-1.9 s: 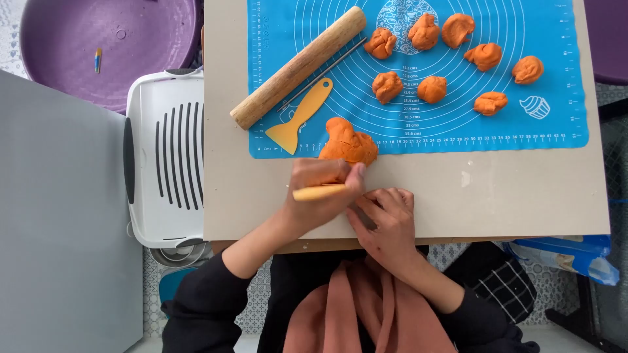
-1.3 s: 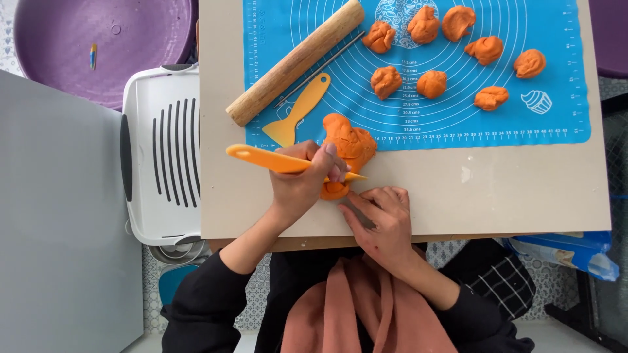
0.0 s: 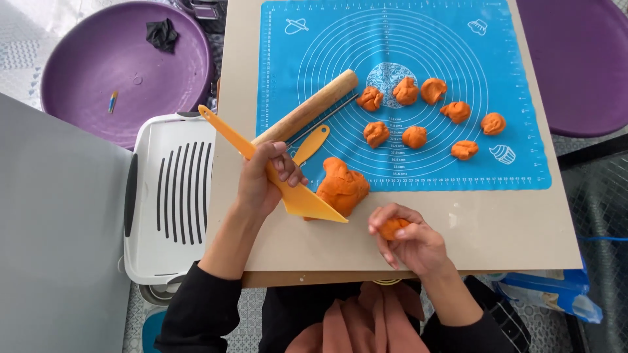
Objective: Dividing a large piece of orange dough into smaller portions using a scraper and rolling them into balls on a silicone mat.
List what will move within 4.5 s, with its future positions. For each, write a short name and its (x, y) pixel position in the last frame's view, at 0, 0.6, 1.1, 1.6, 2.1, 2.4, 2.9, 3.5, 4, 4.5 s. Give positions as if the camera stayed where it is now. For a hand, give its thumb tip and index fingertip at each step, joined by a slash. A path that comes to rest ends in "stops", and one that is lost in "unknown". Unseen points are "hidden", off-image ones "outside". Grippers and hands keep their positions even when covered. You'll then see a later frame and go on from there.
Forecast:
long-handled yellow-orange scraper: (271, 169) (269, 170) (266, 171) (255, 173) (248, 184) (223, 188) (223, 191) (234, 204) (288, 228) (307, 217)
large orange dough lump: (341, 188) (341, 188) (341, 188) (341, 188) (333, 192) (330, 200) (321, 211) (342, 186) stops
small orange dough ball: (394, 228) (395, 164) (341, 118) (345, 121) stops
left hand: (283, 144)/(279, 166) (284, 146)/(282, 166) (281, 146)/(278, 169) (262, 141)/(276, 172) (247, 155)/(271, 182) (212, 156)/(243, 179) (217, 160)/(243, 181) (211, 175)/(247, 204) (309, 202)/(321, 235) (340, 188)/(342, 225)
right hand: (398, 234)/(378, 226) (396, 186)/(388, 138) (331, 129)/(343, 110) (353, 174)/(347, 157) (331, 219)/(352, 164) (333, 216)/(342, 196) (315, 237)/(337, 200) (340, 211)/(357, 202) (341, 219)/(357, 199) (345, 217)/(356, 213)

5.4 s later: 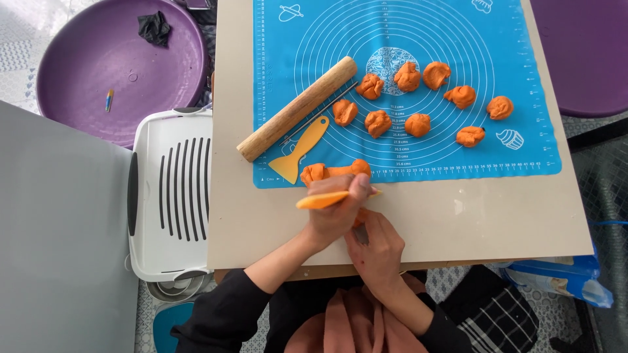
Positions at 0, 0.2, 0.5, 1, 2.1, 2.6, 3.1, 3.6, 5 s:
long-handled yellow-orange scraper: (332, 198) (333, 228) (291, 243) (301, 250) (273, 234) (237, 238) (241, 240) (302, 247) (296, 211)
large orange dough lump: (336, 175) (336, 175) (336, 175) (336, 175) (336, 175) (336, 185) (323, 189) (328, 185) (328, 185)
small orange dough ball: hidden hidden (418, 211) hidden (504, 141) stops
left hand: (367, 172)/(368, 203) (366, 199)/(369, 214) (328, 212)/(339, 226) (335, 224)/(332, 244) (310, 204)/(308, 242) (251, 205)/(273, 226) (245, 207)/(275, 230) (322, 212)/(332, 237) (311, 180)/(331, 203)
right hand: (348, 218)/(357, 216) (355, 225)/(362, 221) (436, 187)/(408, 203) (473, 179)/(455, 202) (419, 175)/(425, 152) (346, 202)/(343, 169) (323, 230)/(345, 205) (337, 218)/(346, 203) (338, 232)/(348, 210)

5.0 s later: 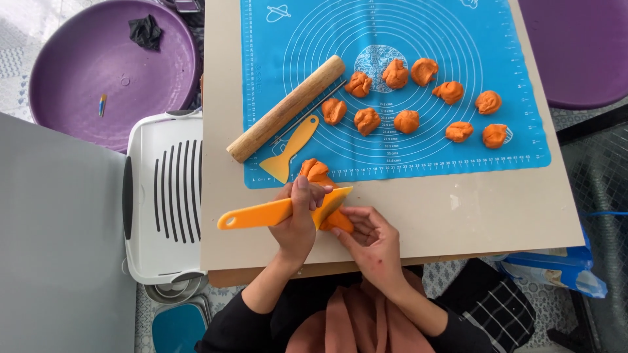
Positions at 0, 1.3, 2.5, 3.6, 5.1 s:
long-handled yellow-orange scraper: (286, 211) (304, 215) (289, 246) (286, 247) (226, 259)
small orange dough ball: hidden (343, 229) (432, 209) hidden (415, 118)
small orange dough ball: (406, 122) (406, 122) (406, 122) (399, 98) (383, 107)
left hand: (300, 180)/(321, 202) (321, 186)/(337, 204) (309, 218)/(323, 233) (312, 219)/(323, 237) (237, 229)/(262, 248)
right hand: (330, 230)/(340, 209) (328, 234)/(347, 225) (436, 162)/(439, 204) (393, 108)/(395, 84) (309, 225)/(327, 185)

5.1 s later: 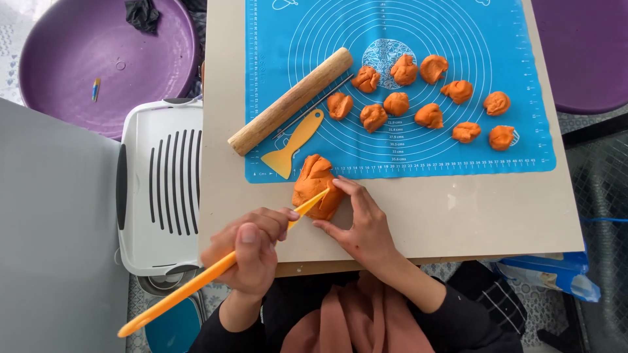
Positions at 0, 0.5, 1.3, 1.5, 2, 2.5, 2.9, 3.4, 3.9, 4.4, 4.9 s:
long-handled yellow-orange scraper: (235, 257) (268, 246) (277, 215) (282, 215) (319, 209) (314, 222) (258, 241) (284, 262) (275, 247) stops
small orange dough ball: hidden hidden hidden hidden hidden hidden (376, 204) (404, 202) (428, 181) (448, 164) (448, 138)
left hand: (248, 226)/(272, 246) (288, 215)/(304, 241) (298, 187)/(314, 214) (308, 182)/(317, 219) (349, 185)/(352, 203) (346, 193)/(348, 216) (287, 210)/(298, 234) (314, 228)/(313, 252) (307, 216)/(317, 230) (306, 216)/(317, 229) (306, 218)/(314, 239)
right hand: (315, 222)/(335, 182) (322, 216)/(342, 194) (328, 220)/(344, 209) (328, 219)/(343, 212) (333, 220)/(346, 218) (335, 222)/(349, 213) (373, 214)/(389, 191) (387, 197)/(397, 194) (451, 143)/(444, 198) (476, 131)/(444, 137) (432, 154)/(441, 124)

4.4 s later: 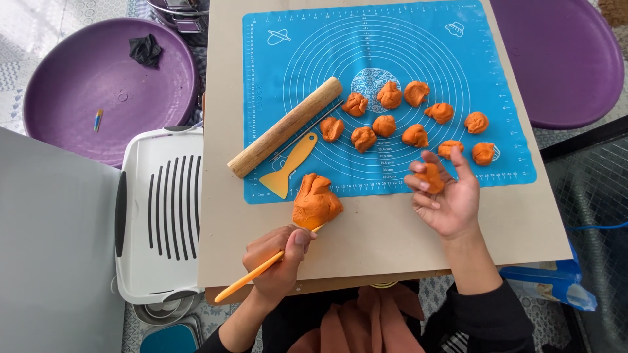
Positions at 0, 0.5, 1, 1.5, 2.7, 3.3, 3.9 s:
long-handled yellow-orange scraper: (271, 262) (272, 264) (269, 266) (243, 277) (256, 272) (315, 254) (299, 262)
small orange dough ball: (430, 178) (428, 155) (411, 165) stops
left hand: (300, 231)/(312, 244) (301, 234)/(309, 254) (300, 236)/(307, 260) (270, 245)/(280, 272) (261, 242)/(288, 260) (335, 213)/(344, 242) (322, 215)/(330, 247)
right hand: (456, 148)/(426, 154) (417, 171)/(423, 142) (354, 210)/(345, 166) (335, 214)/(289, 192) (325, 232)/(338, 207) (333, 229)/(340, 214) (332, 229)/(342, 220)

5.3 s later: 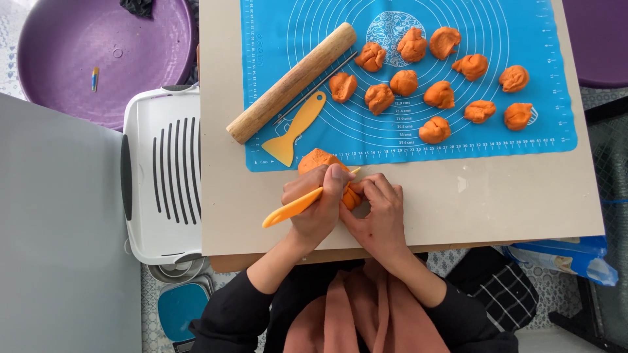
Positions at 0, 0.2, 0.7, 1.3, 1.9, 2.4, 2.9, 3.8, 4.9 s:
long-handled yellow-orange scraper: (310, 198) (310, 208) (245, 234) (244, 233) (250, 229) (247, 229) (241, 244) (281, 212) (270, 197)
small orange dough ball: (350, 197) (351, 200) (392, 191) (408, 178) (425, 165) (411, 141) (378, 135) stops
left hand: (339, 162)/(349, 192) (342, 166)/(350, 200) (271, 202)/(285, 229) (272, 203)/(288, 227) (275, 204)/(289, 227) (272, 204)/(286, 229) (269, 214)/(284, 242) (331, 193)/(302, 222) (313, 173)/(296, 210)
right hand: (337, 200)/(350, 196) (337, 204)/(352, 198) (377, 205)/(368, 179) (427, 132)/(432, 185) (423, 129)/(413, 152) (390, 160)/(395, 126) (364, 153)/(369, 113) (321, 203)/(321, 165) (329, 210)/(330, 163)

